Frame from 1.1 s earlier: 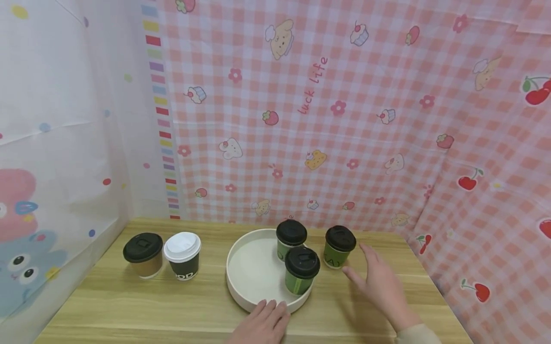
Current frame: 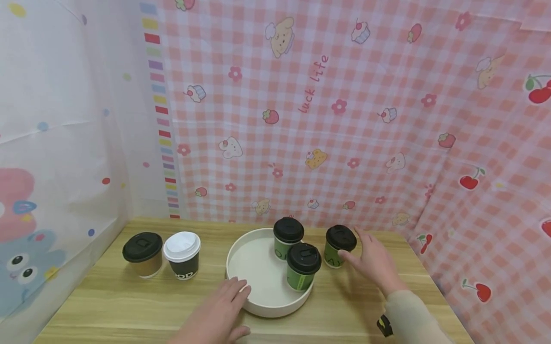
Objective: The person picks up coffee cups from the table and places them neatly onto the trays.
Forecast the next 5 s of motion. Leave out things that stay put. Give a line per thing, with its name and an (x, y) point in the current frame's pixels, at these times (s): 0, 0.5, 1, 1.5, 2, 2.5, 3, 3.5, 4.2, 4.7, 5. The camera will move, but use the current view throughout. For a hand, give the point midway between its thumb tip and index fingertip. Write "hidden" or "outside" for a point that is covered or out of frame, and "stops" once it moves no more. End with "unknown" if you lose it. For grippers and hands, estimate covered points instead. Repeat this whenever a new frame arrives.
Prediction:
green coffee cup with black lid: (339, 246) (339, 246) (337, 246) (338, 245) (338, 246) (338, 246) (337, 246) (343, 248) (359, 261) (361, 268) (358, 274)
left hand: (250, 302) (242, 299) stops
right hand: (342, 236) (333, 231) (324, 230) (324, 231) (325, 232) (325, 231) (325, 231) (333, 232) (348, 246) (348, 255) (346, 261)

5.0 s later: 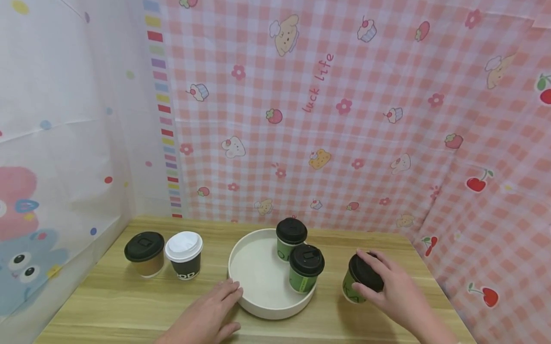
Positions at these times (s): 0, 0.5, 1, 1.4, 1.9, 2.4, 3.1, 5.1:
green coffee cup with black lid: (362, 277) (356, 286) (342, 293) (333, 294) (313, 292) (295, 286) (278, 279) (274, 283)
right hand: (349, 263) (342, 272) (329, 281) (321, 282) (302, 278) (286, 275) (269, 269) (264, 274)

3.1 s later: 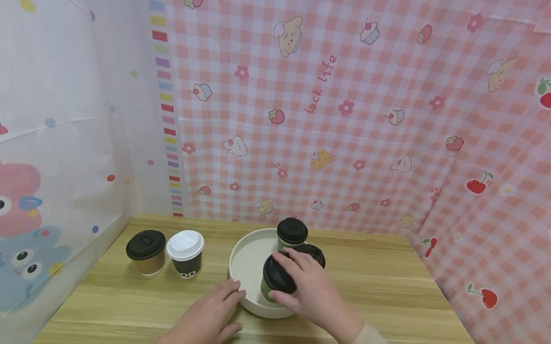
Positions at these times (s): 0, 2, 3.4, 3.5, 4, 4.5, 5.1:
right hand: (271, 268) (265, 274) (264, 274) (264, 274) (265, 275) (277, 280) (292, 296)

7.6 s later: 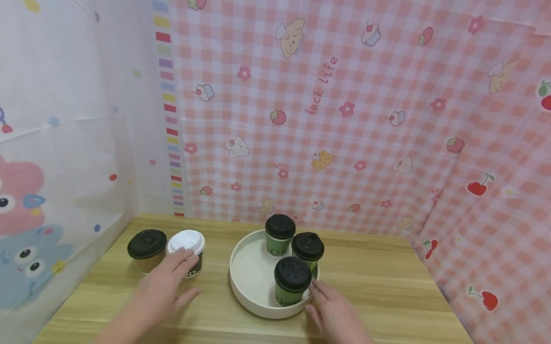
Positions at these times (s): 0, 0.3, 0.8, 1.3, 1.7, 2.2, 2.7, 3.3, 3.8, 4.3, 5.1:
black coffee cup with white lid: (188, 254) (188, 254) (190, 254) (189, 254) (190, 254) (189, 254) (189, 254) (190, 253) (197, 246) (206, 243) (231, 256)
left hand: (202, 268) (201, 244) (208, 237) (204, 242) (204, 244) (203, 244) (204, 243) (204, 241) (207, 233) (213, 234) (237, 248)

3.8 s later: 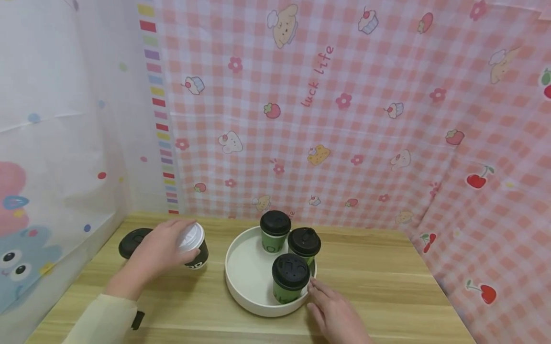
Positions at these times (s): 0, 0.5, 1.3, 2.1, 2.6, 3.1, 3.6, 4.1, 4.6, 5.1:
black coffee cup with white lid: (191, 246) (199, 242) (225, 256) (243, 262) (253, 269) (256, 272) stops
left hand: (201, 232) (206, 233) (231, 248) (248, 253) (259, 260) (262, 263) stops

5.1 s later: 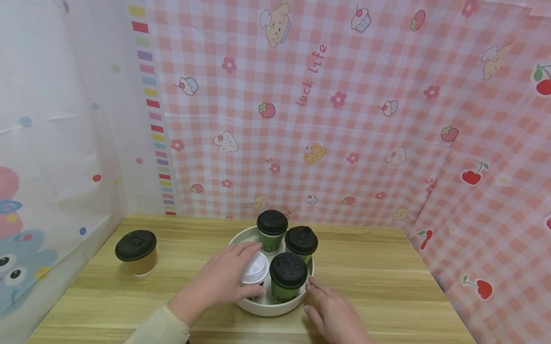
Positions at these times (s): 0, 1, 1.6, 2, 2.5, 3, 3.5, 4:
black coffee cup with white lid: (252, 274) (264, 282) stops
left hand: (262, 262) (232, 275) (216, 288) (203, 290) (185, 282) (157, 246) (161, 237) (160, 239)
right hand: (303, 290) (304, 285) (303, 279) (303, 273) (307, 269) (310, 277) (308, 285) (298, 290)

